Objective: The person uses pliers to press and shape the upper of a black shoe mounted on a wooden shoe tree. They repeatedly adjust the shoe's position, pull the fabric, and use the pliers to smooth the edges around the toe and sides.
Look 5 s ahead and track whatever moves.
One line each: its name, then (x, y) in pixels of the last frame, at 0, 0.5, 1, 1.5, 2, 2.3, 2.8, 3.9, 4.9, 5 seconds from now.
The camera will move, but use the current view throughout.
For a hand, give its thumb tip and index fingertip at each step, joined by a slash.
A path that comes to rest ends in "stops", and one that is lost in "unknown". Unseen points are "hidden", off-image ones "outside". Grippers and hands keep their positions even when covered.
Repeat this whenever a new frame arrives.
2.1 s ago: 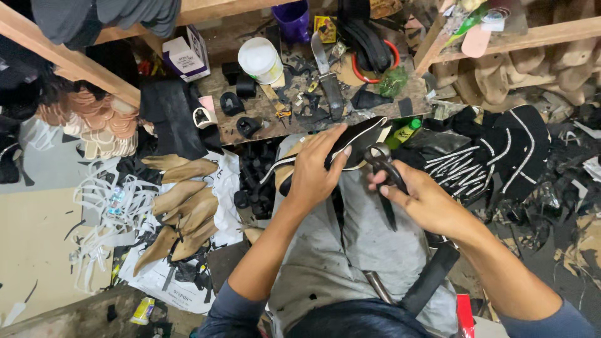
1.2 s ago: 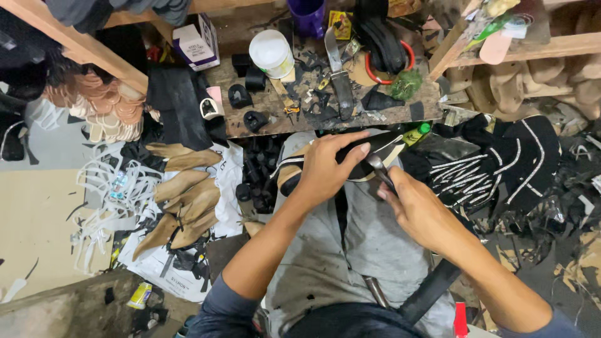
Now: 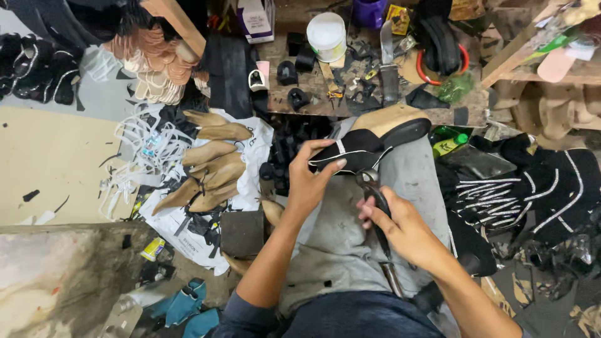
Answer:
black shoe on wooden last: (368, 143) (369, 152) (375, 142) (372, 140) (382, 157) (379, 161) (356, 136) (400, 154) (397, 144) (398, 145)
black metal pliers: (376, 202) (364, 198) (359, 185) (370, 186) (357, 253) (357, 253) (351, 244) (424, 194) (409, 176) (410, 175)
left hand: (340, 161)/(332, 142) (337, 179)/(340, 157) (344, 162)/(345, 142) (346, 177)/(345, 137) (325, 186)/(343, 166) (314, 160)/(320, 134) (327, 138)/(375, 147) (390, 171)/(392, 133) (387, 159)/(392, 128) (388, 157)/(394, 125)
right hand: (368, 209)/(369, 205) (355, 208)/(365, 206) (353, 200)/(363, 190) (365, 199)/(376, 188) (427, 188)/(448, 166) (429, 176)/(420, 161) (351, 253)/(355, 232) (436, 224)/(431, 203) (410, 191)/(418, 180) (415, 191)/(420, 181)

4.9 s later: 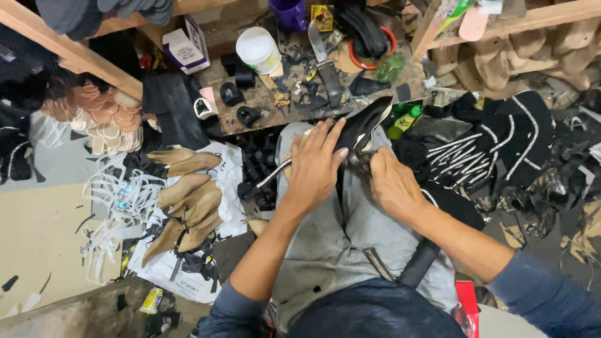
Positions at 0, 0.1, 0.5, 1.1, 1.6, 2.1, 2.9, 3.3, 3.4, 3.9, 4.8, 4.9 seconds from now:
black shoe on wooden last: (347, 136) (349, 137) (344, 139) (343, 139) (341, 138) (348, 137) (348, 138) (344, 137) (337, 141) (336, 134) (339, 136) (334, 138)
black metal pliers: (367, 163) (369, 162) (371, 160) (371, 154) (371, 146) (357, 261) (357, 267) stops
black-handled cobbler's hammer: (413, 270) (413, 270) (413, 270) (413, 270) (413, 270) (413, 270) (545, 166) (434, 141) (393, 143) (375, 146) (394, 134) (386, 129)
left hand: (342, 152)/(338, 122) (343, 150)/(339, 119) (344, 156)/(338, 123) (347, 150)/(343, 119) (348, 143)/(345, 116) (357, 136)/(355, 114) (339, 163)/(344, 118) (335, 160)/(339, 123) (335, 160)/(339, 124) (337, 156)/(340, 123) stops
right hand: (375, 175)/(378, 164) (380, 175)/(380, 164) (372, 177)/(381, 161) (374, 165)/(379, 146) (371, 162)/(382, 149) (375, 263)/(371, 249) (504, 207)/(508, 191) (390, 157)/(393, 157) (381, 161)/(386, 162) (370, 167)/(375, 157) (374, 149)/(378, 149) (379, 147)/(383, 158)

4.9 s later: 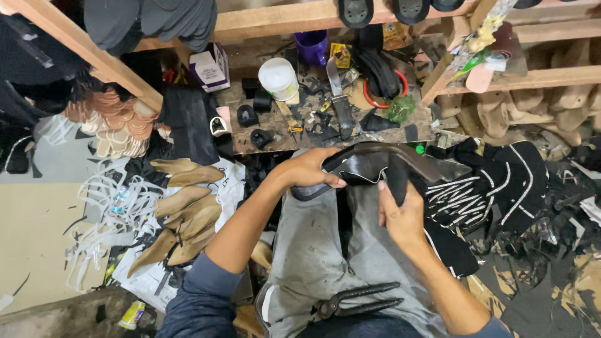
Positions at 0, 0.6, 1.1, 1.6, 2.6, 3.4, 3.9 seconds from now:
black shoe on wooden last: (343, 170) (362, 167) (332, 172) (342, 169) (343, 163) (346, 162) (351, 176)
black metal pliers: (355, 301) (350, 303) (367, 263) (346, 238) (340, 202) (340, 221) (335, 307)
black-handled cobbler's hammer: (398, 172) (414, 311) (414, 311) (414, 311) (414, 311) (414, 311) (420, 318)
left hand: (342, 185)/(350, 155) (390, 171)/(388, 138) (312, 193)/(300, 172) (322, 201)/(323, 167) (323, 187)/(324, 163) (336, 182)/(332, 153) (329, 208)/(326, 170)
right hand: (386, 184)/(389, 195) (377, 289)/(378, 275) (366, 258)/(360, 243) (340, 235)/(345, 231) (352, 220)/(354, 211) (336, 244)/(343, 239) (439, 325)/(416, 288)

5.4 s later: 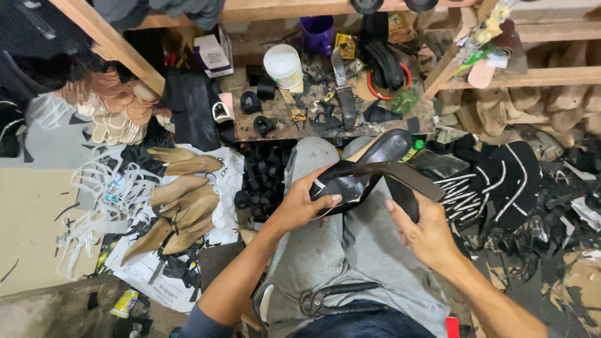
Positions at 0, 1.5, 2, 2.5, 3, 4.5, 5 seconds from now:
black shoe on wooden last: (357, 174) (324, 178) (302, 161) (368, 152) (379, 153) (371, 168) (373, 170)
black metal pliers: (338, 299) (338, 299) (338, 299) (347, 260) (435, 166) (399, 164) (398, 162)
black-handled cobbler's hammer: (402, 190) (438, 284) stops
left hand: (340, 198)/(338, 165) (298, 156)/(346, 148) (281, 133)/(302, 115) (389, 154)/(389, 123) (384, 142)/(387, 120) (382, 148)/(389, 134) (385, 146)/(392, 136)
right hand: (392, 208)/(398, 201) (334, 241)/(345, 211) (334, 267)/(335, 248) (339, 262)/(337, 255) (414, 186)/(422, 182) (419, 188)/(420, 174) (425, 184)/(420, 168)

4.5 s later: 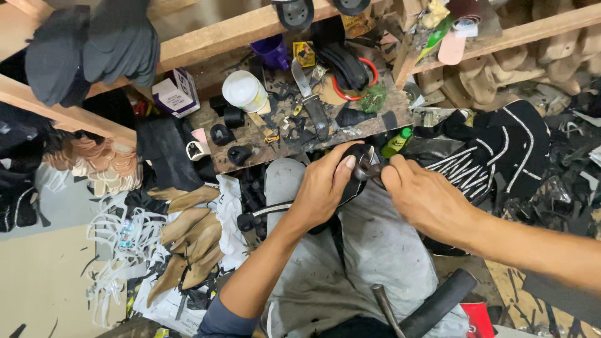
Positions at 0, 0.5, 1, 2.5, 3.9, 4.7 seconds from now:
black shoe on wooden last: (344, 183) (346, 185) (349, 185) (342, 228) (341, 230) (299, 169)
black metal pliers: (373, 171) (373, 168) (387, 172) (363, 312) (363, 312) (344, 311)
black-handled cobbler's hammer: (427, 310) (427, 310) (427, 310) (467, 231) (326, 268) outside
left hand: (349, 160)/(355, 143) (352, 158)/(358, 144) (354, 161)/(362, 148) (347, 201)/(352, 177) (301, 177)/(342, 172) (301, 164)/(289, 139)
right hand: (398, 192)/(395, 179) (404, 186)/(394, 171) (384, 190)/(389, 185) (487, 258)/(482, 239) (370, 231)/(374, 221) (355, 303)/(346, 285)

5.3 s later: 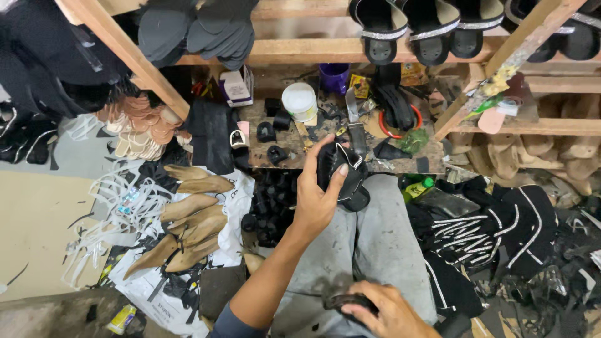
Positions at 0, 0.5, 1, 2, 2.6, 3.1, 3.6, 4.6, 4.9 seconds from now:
black shoe on wooden last: (344, 175) (344, 179) (351, 184) (355, 191) (349, 186) (366, 198) (345, 200) (349, 207) (351, 214)
black metal pliers: (349, 303) (375, 177) (411, 167) (380, 208) (372, 188) (394, 222) (365, 201) (368, 217) (372, 219)
left hand: (346, 169)/(334, 138) (332, 161)/(329, 137) (358, 183)/(355, 152) (360, 193)/(361, 160) (355, 181)/(355, 147) (353, 177)/(369, 155) (344, 177)/(358, 155) (345, 196)/(353, 148) (339, 201)/(350, 152)
right hand: (349, 303)/(354, 292) (356, 189)/(374, 176) (383, 176)/(397, 169) (367, 216)/(371, 213) (362, 200)/(375, 187) (379, 216)/(382, 221) (361, 210)/(378, 202) (363, 228)/(377, 217) (368, 238)/(379, 223)

